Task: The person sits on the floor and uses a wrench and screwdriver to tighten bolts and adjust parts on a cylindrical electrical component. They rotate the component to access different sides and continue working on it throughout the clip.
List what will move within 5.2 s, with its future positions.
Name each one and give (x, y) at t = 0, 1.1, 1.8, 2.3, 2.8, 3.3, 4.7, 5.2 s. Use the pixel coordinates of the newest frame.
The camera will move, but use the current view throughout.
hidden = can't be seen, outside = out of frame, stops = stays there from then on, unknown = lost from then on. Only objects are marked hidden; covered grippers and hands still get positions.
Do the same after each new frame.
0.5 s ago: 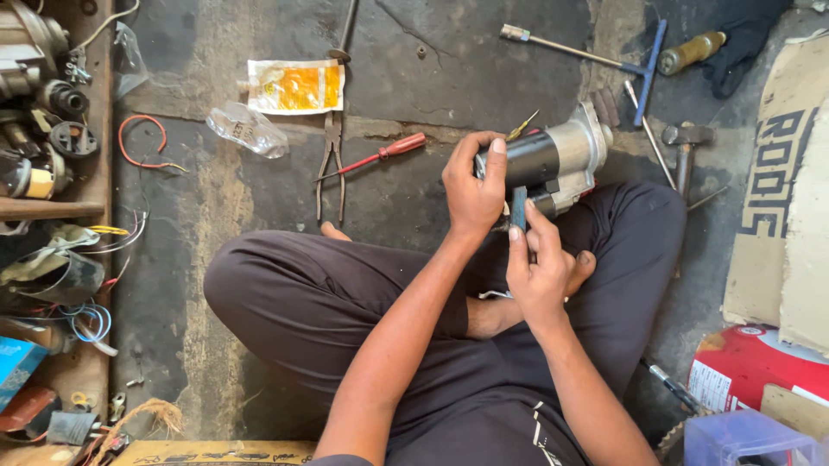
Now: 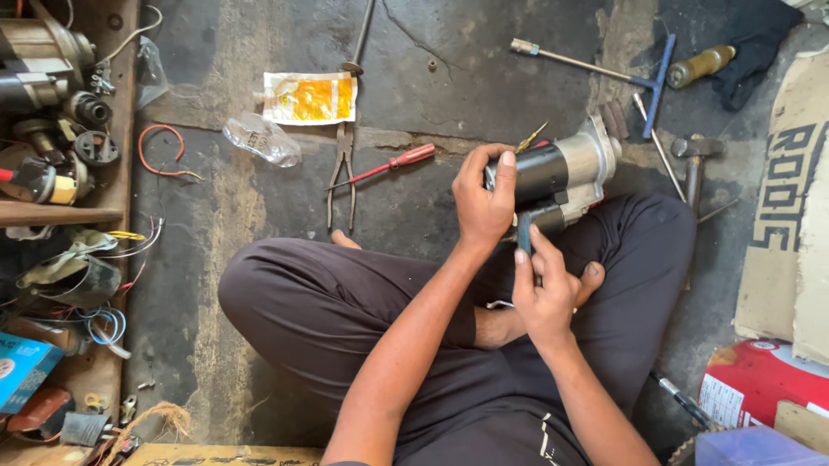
small blue-grey abrasive strip: (525, 233) (532, 229) (531, 225) (531, 232) (530, 228) (522, 216) (524, 216) (531, 233)

